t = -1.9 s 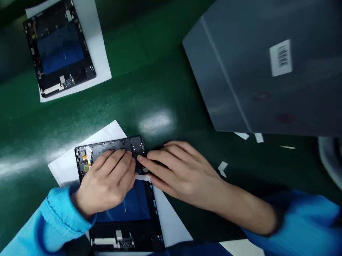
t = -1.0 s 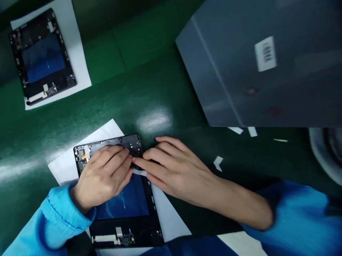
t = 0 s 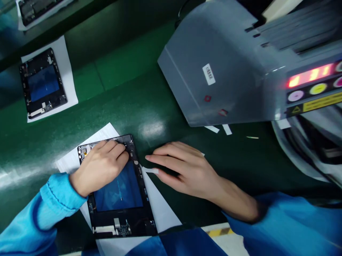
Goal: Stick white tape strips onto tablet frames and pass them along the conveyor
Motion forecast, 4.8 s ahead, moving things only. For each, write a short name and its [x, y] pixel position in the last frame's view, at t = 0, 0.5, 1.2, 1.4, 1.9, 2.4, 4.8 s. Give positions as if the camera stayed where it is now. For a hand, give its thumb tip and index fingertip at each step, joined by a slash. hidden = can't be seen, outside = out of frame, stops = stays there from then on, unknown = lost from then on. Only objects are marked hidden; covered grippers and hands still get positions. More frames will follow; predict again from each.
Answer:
black tablet frame on white sheet: [117, 188] [117, 188] [117, 188] [117, 188] [117, 188] [107, 193] [9, 187]
black tablet frame on white sheet: [43, 83] [43, 83] [43, 83] [43, 83] [43, 83] outside hidden
white tape strip: [150, 170] [128, 150] [126, 155] stops
left hand: [126, 158]/[125, 156] [122, 163]/[127, 156] [123, 164]/[128, 157] [124, 164]/[127, 158] [75, 176]/[69, 170] [77, 177]/[80, 179] unknown
right hand: [155, 165]/[147, 161] [134, 152]/[129, 148] [134, 156]/[132, 155] [135, 163]/[132, 155] [147, 180]/[137, 170] [33, 141]/[30, 132] [155, 180]/[147, 180]

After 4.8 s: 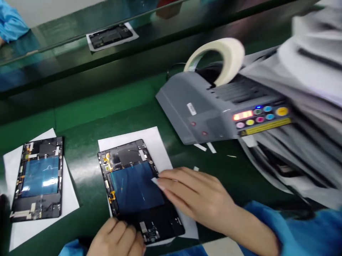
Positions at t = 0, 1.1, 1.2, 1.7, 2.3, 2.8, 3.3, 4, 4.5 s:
white tape strip: [156, 181] [109, 160] [109, 159] [109, 158] stops
white tape strip: hidden hidden hidden hidden [229, 143] [268, 137] [126, 189] [122, 187] [116, 177]
right hand: [165, 183]/[158, 184] [112, 158]/[111, 157] [112, 158]/[111, 157] [118, 165]/[110, 156] [217, 161]/[231, 149] [273, 145]/[270, 142] [129, 185]/[124, 171] [128, 184]/[124, 171] [117, 175]/[114, 163]

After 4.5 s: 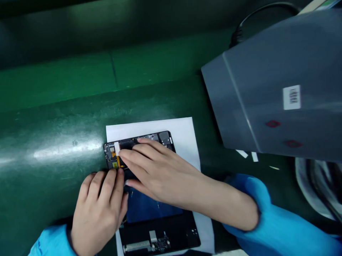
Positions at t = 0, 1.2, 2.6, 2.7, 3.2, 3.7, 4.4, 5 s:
white tape strip: [126, 183] [126, 173] [119, 169] [119, 169] [120, 168] [121, 167] stops
right hand: [127, 178]/[122, 158] [134, 170]/[127, 160] [138, 171]/[122, 167] [136, 171]/[123, 168] [135, 169]/[123, 166] [137, 172]/[126, 168] stops

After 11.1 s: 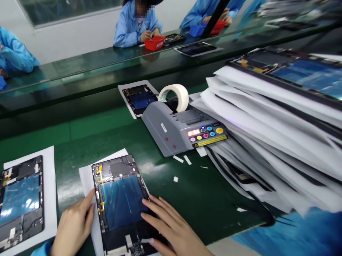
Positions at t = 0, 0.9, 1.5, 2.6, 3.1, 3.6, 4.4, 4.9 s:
white tape strip: [147, 241] [95, 171] [91, 167] hidden [97, 169] [101, 168] stops
white tape strip: [201, 151] [201, 151] [201, 151] [201, 151] [201, 151] [201, 151] [127, 197] [116, 196]
left hand: [92, 204]/[96, 191] [106, 189]/[105, 175] [108, 190]/[107, 176] [107, 191]/[106, 176] [107, 190]/[105, 173] [103, 185]/[104, 170] [104, 190]/[104, 178] [107, 197]/[108, 187]
right hand: [155, 234]/[142, 216] [112, 173]/[107, 171] [105, 171]/[104, 169] [110, 173]/[106, 170] [113, 182]/[105, 174] [201, 164]/[208, 150] [132, 194]/[126, 185] [119, 192]/[113, 179]

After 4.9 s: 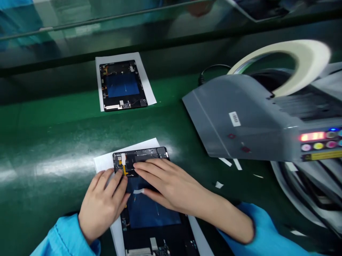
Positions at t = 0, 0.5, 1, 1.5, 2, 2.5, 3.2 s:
white tape strip: [138, 191] [138, 194] [136, 201] [135, 194] [129, 172] stops
right hand: [143, 187]/[134, 170] [141, 188]/[132, 170] [139, 195]/[131, 175] [137, 188]/[129, 170] [137, 172]/[128, 174] stops

